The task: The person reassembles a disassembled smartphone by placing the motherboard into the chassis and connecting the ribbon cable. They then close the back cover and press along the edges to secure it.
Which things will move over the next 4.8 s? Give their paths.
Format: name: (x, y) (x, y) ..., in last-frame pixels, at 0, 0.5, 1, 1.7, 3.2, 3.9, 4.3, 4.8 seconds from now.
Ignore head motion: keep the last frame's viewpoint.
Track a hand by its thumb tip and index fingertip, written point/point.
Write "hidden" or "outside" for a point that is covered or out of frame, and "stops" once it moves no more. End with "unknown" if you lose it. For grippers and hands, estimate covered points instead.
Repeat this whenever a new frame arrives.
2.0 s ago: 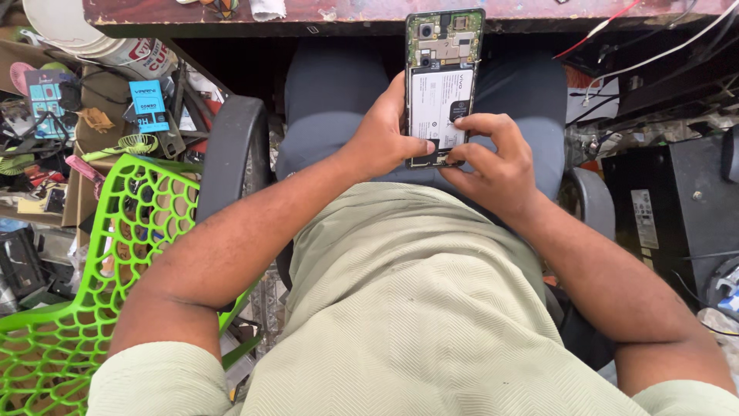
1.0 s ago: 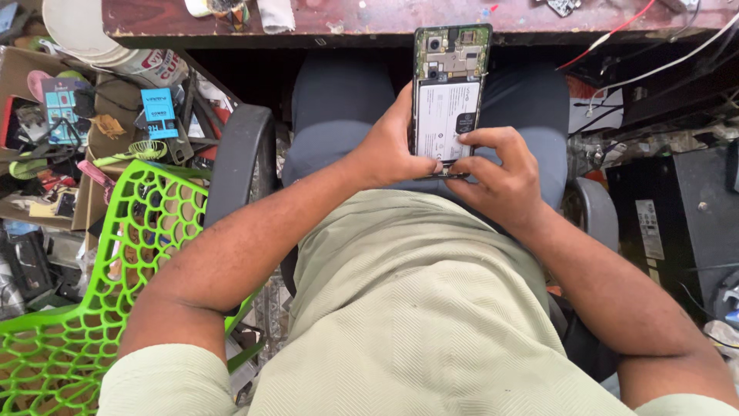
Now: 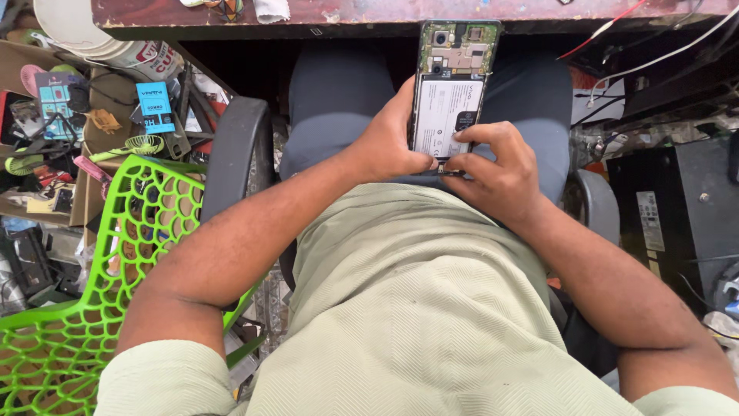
black Vivo smartphone: (451, 98) (456, 97) (453, 97) (443, 80) (471, 96) stops
left hand: (435, 161)/(439, 69) (436, 160)/(441, 68) (435, 159)/(438, 68) (441, 140)/(431, 59) (444, 130)/(445, 51) stops
right hand: (447, 172)/(455, 165) (447, 172)/(454, 165) (446, 171)/(453, 163) (432, 173)/(464, 133) (472, 131)/(473, 89) (512, 103)/(466, 96) (516, 95)/(463, 98) (514, 95)/(458, 99)

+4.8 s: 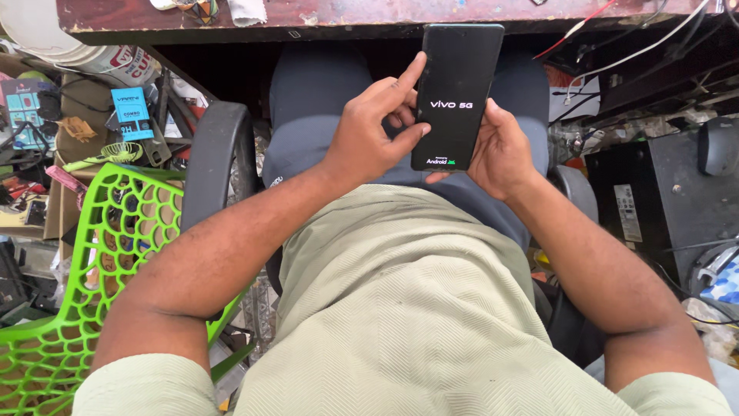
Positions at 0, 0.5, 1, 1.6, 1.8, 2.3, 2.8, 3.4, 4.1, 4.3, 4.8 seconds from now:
black Vivo smartphone: (454, 98) (459, 100) (473, 110) (466, 99) (465, 99) (462, 88) (463, 91) (458, 92) (458, 95) (456, 96) (465, 87)
left hand: (423, 129)/(424, 54) (427, 131)/(430, 57) (433, 137)/(445, 76) (431, 135)/(426, 56) (428, 131)/(419, 48) (424, 144)/(424, 53) (423, 121)/(421, 68) (423, 120)/(430, 89) (424, 119)/(428, 94) (419, 107)/(424, 97) (424, 112)/(428, 99)
right hand: (492, 98)/(438, 103) (489, 106)/(437, 103) (515, 95)/(439, 100) (468, 141)/(450, 102) (470, 142)/(451, 100) (471, 141)/(455, 92) (460, 138)/(455, 97) (458, 138)/(453, 99) (456, 139)/(454, 102) (455, 141)/(452, 103) (460, 130)/(459, 90)

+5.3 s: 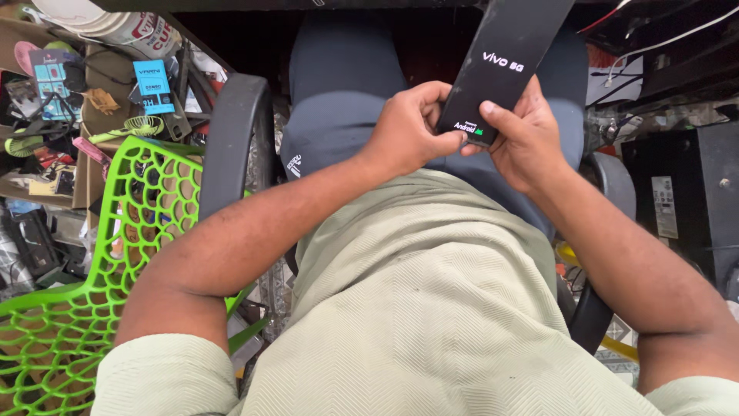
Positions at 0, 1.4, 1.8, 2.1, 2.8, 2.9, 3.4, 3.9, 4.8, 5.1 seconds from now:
black Vivo smartphone: (506, 58) (481, 72) (451, 99) (448, 100) (453, 97) (450, 100) (443, 103) (438, 108) (491, 66) (460, 48)
left hand: (461, 135)/(462, 106) (421, 50)/(432, 48) (418, 37)/(420, 31) (422, 44)/(417, 41) (440, 64)/(420, 34) (437, 59)/(418, 37) (432, 53)/(409, 50) (444, 64)/(398, 60) (443, 62)/(420, 41) (437, 58)/(434, 22)
right hand: (486, 104)/(497, 66) (474, 115)/(477, 76) (454, 138)/(452, 102) (454, 139)/(452, 105) (457, 138)/(454, 103) (455, 139)/(452, 105) (451, 141)/(446, 109) (449, 145)/(442, 110) (495, 112)/(487, 58) (460, 91)/(462, 33)

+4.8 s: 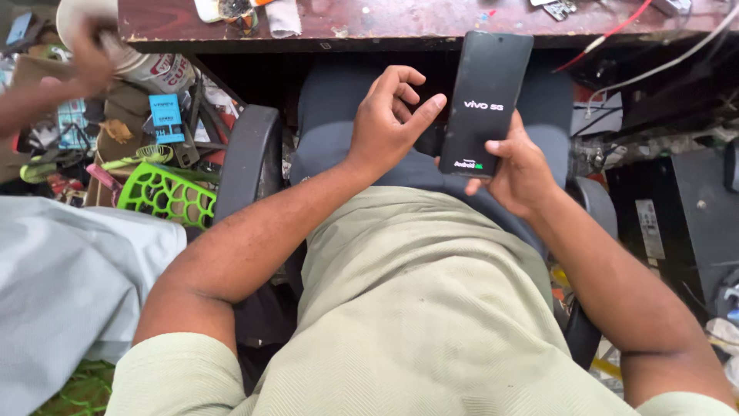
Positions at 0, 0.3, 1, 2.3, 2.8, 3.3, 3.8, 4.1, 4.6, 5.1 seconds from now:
black Vivo smartphone: (484, 104) (455, 88) (463, 108) (466, 107) (475, 103) (469, 106) (463, 110) (462, 111) (472, 105) (455, 115)
left hand: (441, 101)/(420, 82) (435, 97)/(432, 67) (468, 130)/(450, 77) (470, 157)/(449, 81) (482, 150)/(459, 75) (477, 151)/(453, 77) (467, 157)/(447, 86) (465, 156)/(446, 87) (464, 137)/(449, 80) (465, 265)/(471, 264)
right hand: (488, 144)/(479, 97) (456, 125)/(456, 76) (456, 142)/(456, 107) (457, 147)/(460, 100) (470, 136)/(464, 100) (461, 142)/(461, 101) (454, 148)/(455, 106) (454, 149)/(455, 106) (464, 149)/(465, 108) (449, 156)/(450, 115)

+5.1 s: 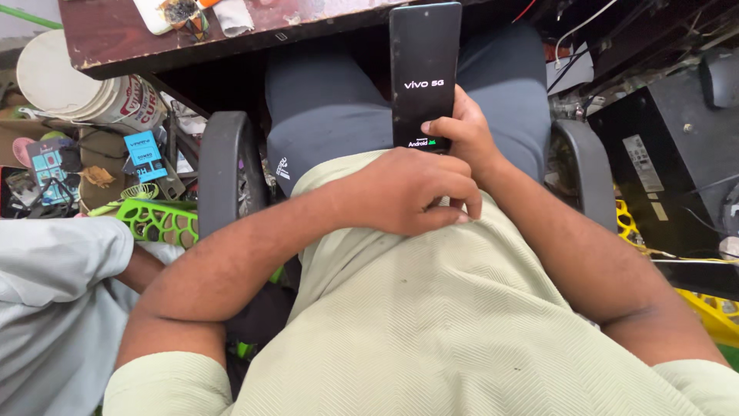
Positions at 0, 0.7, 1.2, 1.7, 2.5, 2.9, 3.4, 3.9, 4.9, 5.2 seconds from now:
black Vivo smartphone: (424, 80) (415, 84) (445, 64) (427, 78) stops
left hand: (463, 222)/(469, 219) (437, 245)/(437, 239) (386, 50)/(390, 52) (407, 84)/(424, 110) (411, 85)/(423, 113) (409, 82)/(426, 107) (411, 82)/(424, 108) (409, 85)/(421, 112) stops
right hand: (426, 123)/(419, 82) (421, 129)/(413, 86) (443, 111)/(439, 71) (426, 123)/(424, 78) (440, 105)/(424, 82) (466, 68)/(416, 73) (465, 63)/(419, 63) stops

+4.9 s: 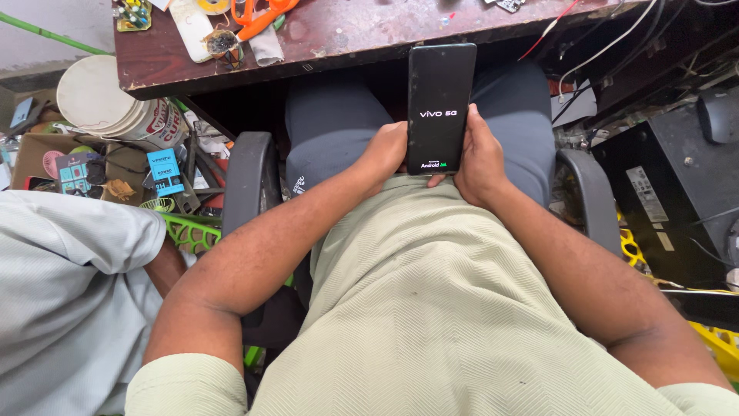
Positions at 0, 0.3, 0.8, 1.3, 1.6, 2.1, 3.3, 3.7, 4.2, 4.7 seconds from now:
black Vivo smartphone: (439, 110) (440, 110) (440, 112) (440, 112) (440, 112) (443, 112) (443, 112) (426, 108) (424, 106) (443, 107)
left hand: (423, 117)/(430, 143) (424, 118)/(430, 143) (424, 120)/(429, 145) (425, 122)/(430, 147) (426, 122)/(431, 146) (424, 122)/(434, 143) (427, 120)/(435, 144) (390, 95)/(406, 122) (402, 109)/(415, 114) (425, 98)/(436, 106)

